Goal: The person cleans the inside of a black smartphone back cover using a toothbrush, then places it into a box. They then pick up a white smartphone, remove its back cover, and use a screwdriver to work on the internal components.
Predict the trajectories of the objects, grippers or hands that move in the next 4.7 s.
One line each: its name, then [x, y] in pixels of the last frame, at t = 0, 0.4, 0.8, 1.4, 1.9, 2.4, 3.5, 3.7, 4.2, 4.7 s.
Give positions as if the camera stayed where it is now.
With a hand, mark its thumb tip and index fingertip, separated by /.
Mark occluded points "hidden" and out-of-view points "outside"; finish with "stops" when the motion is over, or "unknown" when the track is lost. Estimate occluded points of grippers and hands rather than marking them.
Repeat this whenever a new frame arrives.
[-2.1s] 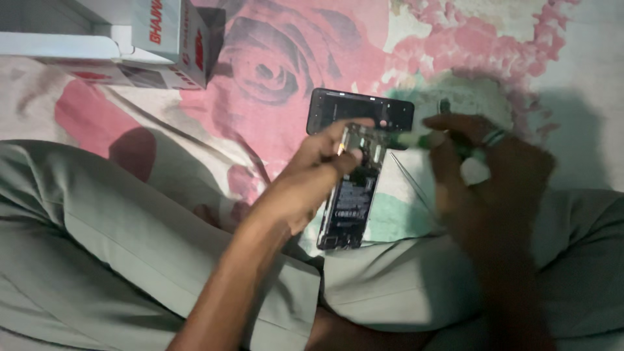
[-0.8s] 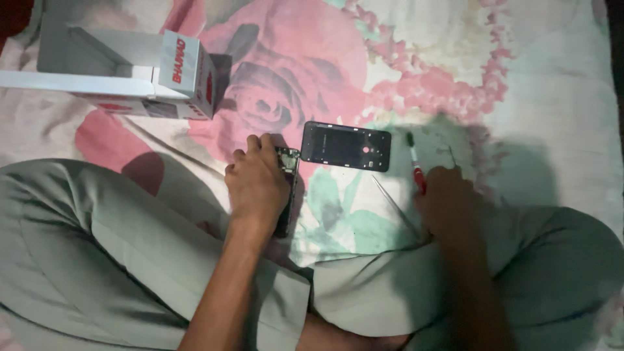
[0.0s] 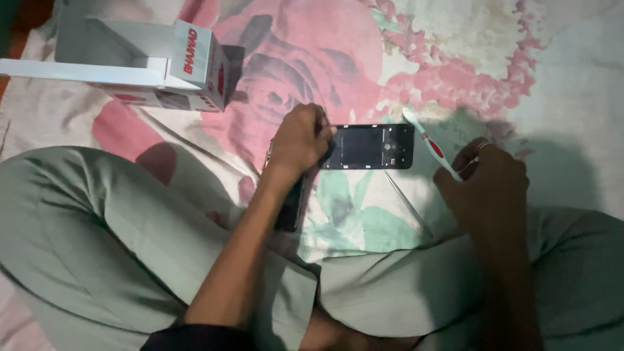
black phone back cover: [366, 146] [373, 107] [434, 103] [351, 68] [300, 59] [307, 63] [271, 150] [274, 150] [286, 153] [247, 134]
red and white toothbrush: [438, 154] [447, 120] [472, 117] [370, 157] [365, 156] [373, 156] [356, 169] [322, 202] [322, 190] [312, 218]
left hand: [333, 131]/[323, 123] [339, 103]/[346, 104] [388, 118]/[394, 95] [302, 63]/[370, 51] [269, 60]/[327, 36] [281, 57]/[342, 52] [252, 130]/[311, 143] [253, 131]/[314, 149] [262, 135]/[318, 148] [226, 120]/[286, 123]
right hand: [442, 172]/[461, 167] [446, 147]/[455, 138] [473, 161]/[483, 118] [382, 188]/[371, 150] [384, 188]/[374, 153] [393, 188]/[385, 153] [382, 197]/[375, 176] [353, 221]/[342, 199] [345, 219]/[332, 190] [341, 239]/[329, 220]

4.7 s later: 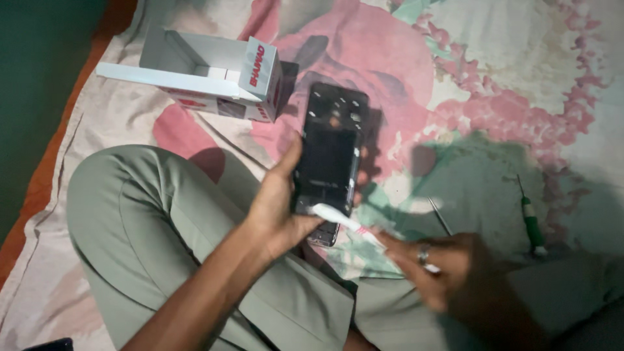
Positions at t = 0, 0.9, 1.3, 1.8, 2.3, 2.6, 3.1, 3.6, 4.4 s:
black phone back cover: [330, 150] [373, 199] [366, 184] [362, 174] [358, 168] [360, 168] [358, 159] [335, 138] [304, 116]
red and white toothbrush: [371, 237] [417, 176] [439, 177] [440, 176] [420, 198] [430, 184] [427, 188] [387, 213] [373, 217]
left hand: [293, 133]/[348, 141] [345, 164]/[399, 190] [331, 147]/[390, 170] [334, 151]/[383, 173] [331, 147]/[371, 165] [332, 151]/[367, 163] [323, 143]/[370, 159] [293, 130]/[346, 131] [262, 125]/[320, 110]
right hand: [391, 260]/[382, 240] [435, 212]/[424, 181] [460, 221]/[451, 182] [453, 220]/[447, 180] [436, 229]/[432, 198] [445, 222]/[442, 189] [437, 227]/[436, 202] [402, 245]/[395, 214] [389, 247]/[379, 220]

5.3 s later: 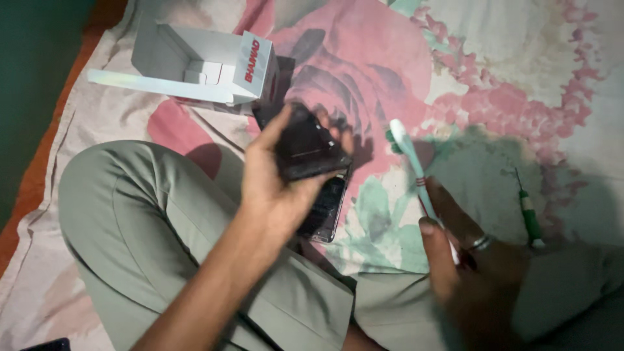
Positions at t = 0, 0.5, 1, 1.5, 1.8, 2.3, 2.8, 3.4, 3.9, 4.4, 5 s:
black phone back cover: [304, 142] [335, 156] [337, 158] [338, 157] [337, 160] [336, 160] [329, 158] [328, 157] stops
red and white toothbrush: [423, 190] [390, 199] [380, 203] [389, 197] [387, 194] [388, 192] [366, 201] [359, 203] [363, 203] [368, 199] [359, 197]
left hand: [289, 110]/[311, 110] [338, 156]/[348, 136] [338, 155]/[348, 138] [337, 156]/[339, 142] [336, 155]/[338, 145] [336, 154]/[356, 143] [331, 149]/[337, 147] [329, 147]/[344, 142] [326, 148]/[344, 142] [323, 146]/[338, 142] [327, 148]/[336, 148]
right hand: [422, 226]/[433, 191] [398, 227]/[400, 194] [389, 234]/[390, 201] [397, 222]/[399, 210] [398, 224]/[400, 190] [391, 224]/[390, 215] [375, 229]/[369, 196] [373, 227]/[367, 194] [376, 229]/[371, 195] [375, 228]/[371, 194] [368, 229]/[364, 195]

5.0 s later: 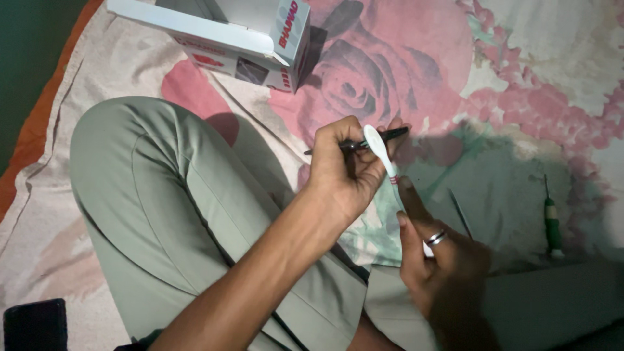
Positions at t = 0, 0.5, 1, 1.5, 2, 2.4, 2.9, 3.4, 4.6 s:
left hand: [363, 130]/[372, 131] [361, 134]/[377, 133] [367, 132]/[372, 131] [367, 132]/[378, 133] [365, 132]/[382, 136] [367, 130]/[385, 135] [372, 134]/[384, 138] [370, 127]/[386, 136] [375, 122]/[375, 133]
right hand: [400, 222]/[404, 185] [402, 221]/[406, 186] [406, 222]/[414, 189] [394, 223]/[400, 187] [393, 220]/[399, 185] [396, 221]/[401, 185] [398, 221]/[410, 185] [396, 218]/[405, 181] [403, 218]/[420, 180]

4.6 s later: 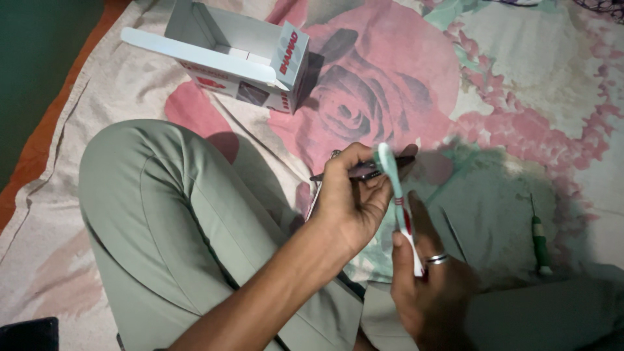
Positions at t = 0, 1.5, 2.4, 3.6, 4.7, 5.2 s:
black phone back cover: [364, 171] [363, 171] [358, 165] [351, 165] [346, 115] [380, 105]
red and white toothbrush: [401, 209] [397, 205] [397, 210] [390, 212] [412, 226] [404, 239]
left hand: [370, 144]/[370, 155] [368, 136]/[368, 157] [362, 132]/[374, 149] [361, 137]/[379, 150] [332, 93]/[387, 98] [341, 102]/[424, 107]
right hand: [397, 236]/[412, 200] [394, 235]/[403, 203] [397, 241]/[401, 205] [392, 241]/[398, 205] [416, 258]/[420, 226] [407, 264]/[398, 234]

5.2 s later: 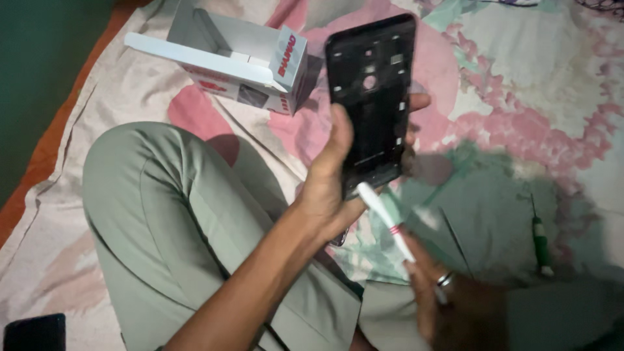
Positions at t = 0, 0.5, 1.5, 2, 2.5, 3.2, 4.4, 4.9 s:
black phone back cover: [371, 105] [369, 107] [353, 110] [392, 154] [419, 212] [420, 213] [384, 153] [365, 144]
red and white toothbrush: [400, 238] [386, 249] [392, 241] [444, 210] [485, 206] [494, 205] [426, 237] [382, 251]
left hand: [331, 102]/[415, 107] [333, 107]/[411, 114] [309, 103]/[393, 120] [411, 173]/[411, 148] [428, 244]/[460, 207] [423, 247]/[446, 215] [390, 188]/[403, 154] [376, 144]/[384, 136]
right hand: [403, 263]/[394, 233] [403, 274]/[397, 242] [408, 269]/[404, 246] [449, 240]/[453, 203] [487, 234]/[492, 195] [492, 237]/[497, 199] [439, 267]/[431, 224] [400, 280]/[386, 239]

